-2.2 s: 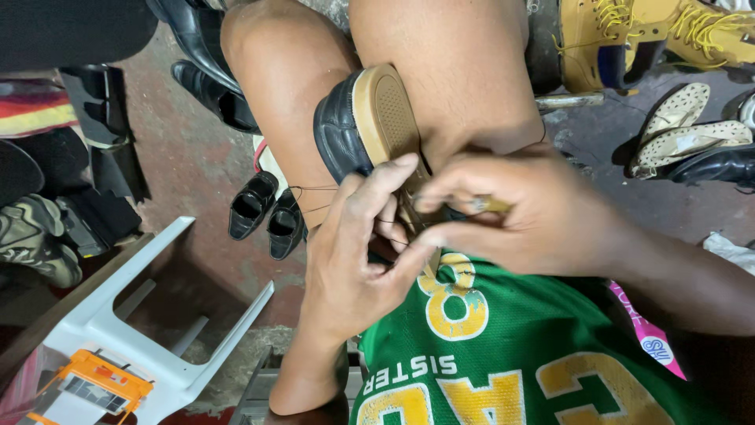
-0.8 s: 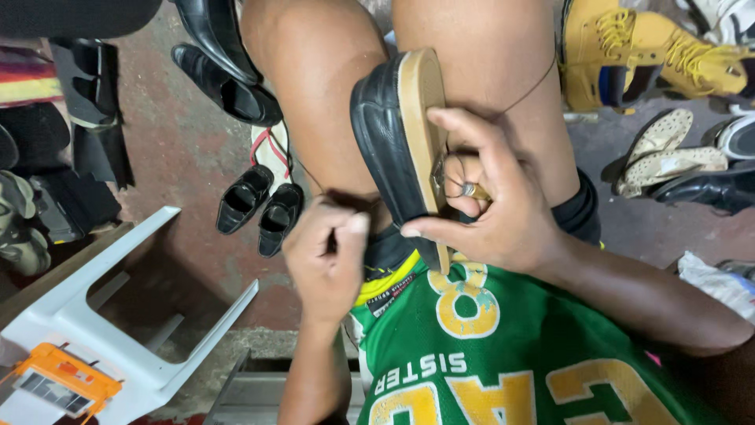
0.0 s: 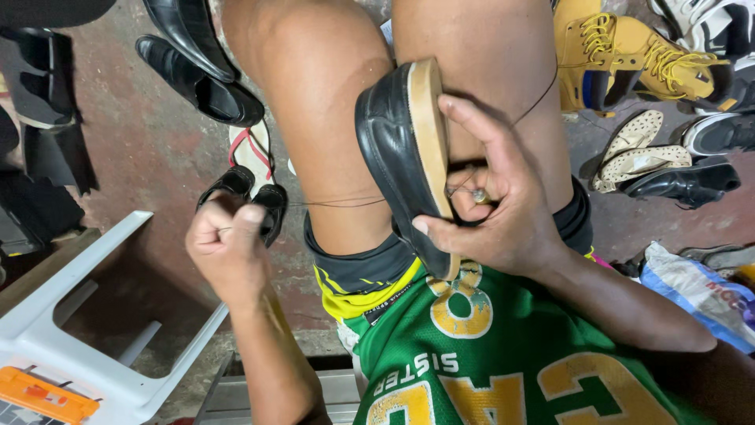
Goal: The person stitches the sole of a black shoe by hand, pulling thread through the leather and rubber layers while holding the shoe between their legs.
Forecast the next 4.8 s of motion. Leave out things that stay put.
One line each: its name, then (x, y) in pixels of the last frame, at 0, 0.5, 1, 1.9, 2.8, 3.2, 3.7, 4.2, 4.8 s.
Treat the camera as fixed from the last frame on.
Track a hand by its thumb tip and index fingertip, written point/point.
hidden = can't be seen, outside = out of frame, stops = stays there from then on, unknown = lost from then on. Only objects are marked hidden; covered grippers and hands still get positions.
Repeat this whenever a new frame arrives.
black shoe with tan sole: (412, 169) (412, 170) (413, 182) (410, 187) (410, 189) (423, 194) (402, 212) (418, 225) (386, 193)
stitching awl: (479, 195) (481, 203) (497, 214) (539, 200) (486, 114) (528, 118) (615, 157) (482, 246) (444, 197)
black thread: (342, 203) (318, 167) (524, 120) (536, 130) (534, 82) (552, 93) (513, 137) (480, 79) (480, 79)
left hand: (267, 205)/(243, 242) (380, 205)/(364, 185) (399, 212)/(394, 203) (395, 220)/(371, 215) (411, 212)/(348, 227) (407, 235)/(368, 233) (355, 222)/(357, 167) (367, 238)/(374, 170) (396, 206)/(384, 176)
right hand: (425, 226)/(450, 104) (432, 243)/(455, 106) (449, 276)/(493, 137) (497, 215)/(524, 218) (461, 141)/(472, 172) (482, 134)/(497, 170) (635, 128)/(594, 95) (488, 252)/(458, 230) (461, 208)/(429, 183)

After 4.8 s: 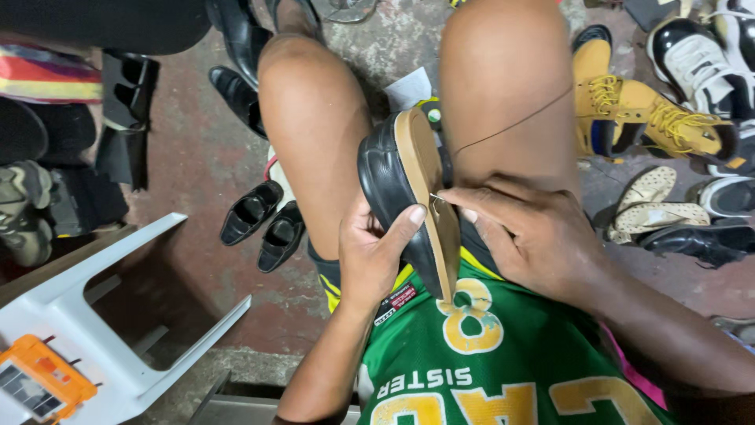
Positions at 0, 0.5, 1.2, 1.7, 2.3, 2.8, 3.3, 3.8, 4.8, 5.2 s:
black shoe with tan sole: (410, 198) (410, 184) (406, 176) (403, 171) (405, 169) (426, 175) (413, 177) (417, 173) (420, 176) (426, 179)
stitching awl: (460, 203) (467, 184) (452, 179) (441, 168) (455, 164) (491, 165) (492, 170) (480, 171) (457, 182) (471, 175)
black thread: (507, 128) (507, 128) (507, 128) (507, 128) (492, 99) (349, 215) (490, 112) stops
left hand: (417, 210)/(410, 184) (425, 197)/(419, 184) (419, 192)/(416, 193) (415, 188)/(412, 189) (406, 198)/(402, 187) (236, 215)/(250, 218) (378, 212)/(371, 206) (381, 166)/(399, 157) (407, 189)/(416, 184) (410, 192)/(422, 188)
right hand: (474, 215)/(448, 190) (478, 185)/(453, 173) (451, 186)/(444, 177) (434, 173)/(437, 169) (448, 169)/(449, 164) (462, 172)/(462, 164) (468, 173)/(459, 162) (466, 177)/(456, 168) (454, 193)/(465, 173) (454, 199)/(461, 177)

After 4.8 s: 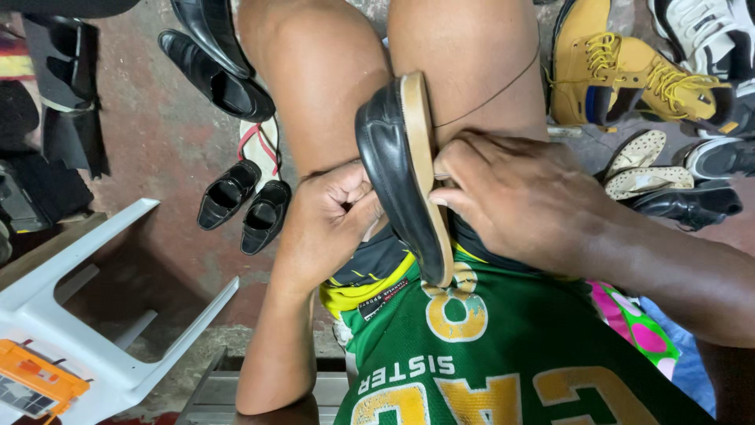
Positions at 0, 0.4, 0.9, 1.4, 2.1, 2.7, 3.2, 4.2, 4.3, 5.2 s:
black shoe with tan sole: (405, 175) (411, 178) (412, 173) (407, 188) (418, 169) (422, 172) (416, 172) (418, 167) (419, 165) (420, 175)
stitching awl: (446, 182) (461, 171) (479, 159) (507, 175) (493, 191) (499, 183) (486, 174) (491, 176) (486, 168) (473, 187)
black thread: (484, 104) (486, 102) (490, 90) (468, 174) (503, 108) (504, 187) (494, 187) (498, 182) (493, 176) (460, 170)
left hand: (391, 189)/(400, 184) (394, 194)/(407, 188) (398, 200)/(407, 178) (400, 199)/(374, 188) (499, 207)/(490, 174) (491, 206)/(486, 171) (477, 199)/(474, 186) (490, 184)/(480, 175) (484, 187)/(477, 178) (432, 180)/(417, 186)
right hand: (444, 194)/(455, 170) (443, 201)/(450, 173) (455, 188)/(515, 159) (520, 169)/(549, 163) (502, 190)/(533, 181) (510, 179)/(526, 175) (504, 167)/(521, 167) (498, 172)/(505, 171) (500, 169)/(510, 168) (494, 194)/(497, 190)

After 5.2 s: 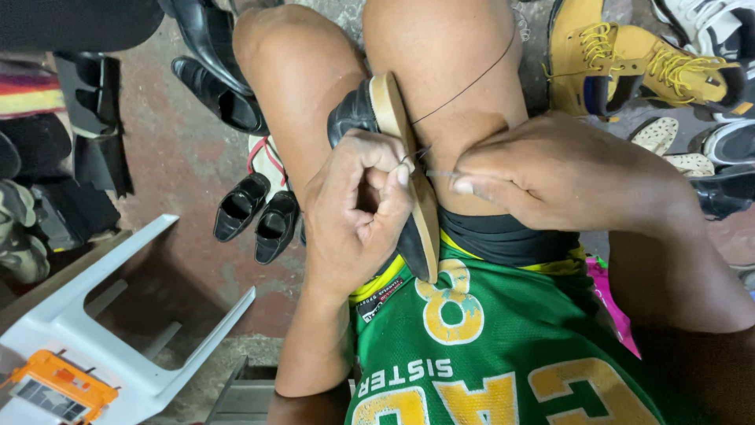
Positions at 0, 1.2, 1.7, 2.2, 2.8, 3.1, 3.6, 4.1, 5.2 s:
black shoe with tan sole: (392, 165) (382, 175) (385, 170) (396, 169) (393, 173) (390, 176) (400, 163) (388, 155) (374, 138)
stitching awl: (454, 175) (396, 187) (481, 200) (471, 195) (461, 191) (474, 174) (461, 178) (453, 166) (443, 151)
black thread: (415, 155) (347, 182) (423, 225) (460, 131) (458, 146) (405, 185) (448, 154) (436, 146) (323, 177)
left hand: (404, 169)/(390, 176) (316, 193)/(296, 151) (427, 223)/(415, 154) (438, 219)/(381, 125) (440, 205)/(367, 106) (320, 184)/(301, 156) (373, 182)/(364, 179) (359, 178)/(349, 173) (269, 170)/(250, 161)
right hand: (473, 180)/(479, 177) (410, 187)/(405, 178) (430, 223)/(433, 214) (549, 58)/(551, 33) (481, 181)/(467, 128) (468, 173)/(435, 126) (405, 213)/(427, 98) (397, 204)/(417, 91) (397, 205)/(413, 97)

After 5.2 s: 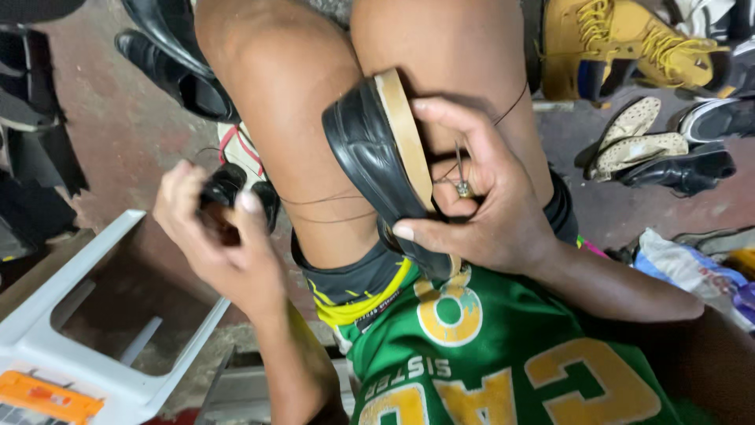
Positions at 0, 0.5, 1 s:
black shoe with tan sole: (388, 169) (406, 196) (400, 198)
stitching awl: (464, 185) (518, 233) (469, 202)
black thread: (328, 205) (463, 202) (319, 185)
left hand: (268, 199)/(246, 191) (394, 218)/(386, 213) (359, 206)/(355, 231)
right hand: (413, 241)/(431, 125) (483, 287)/(500, 154) (422, 265)/(444, 150)

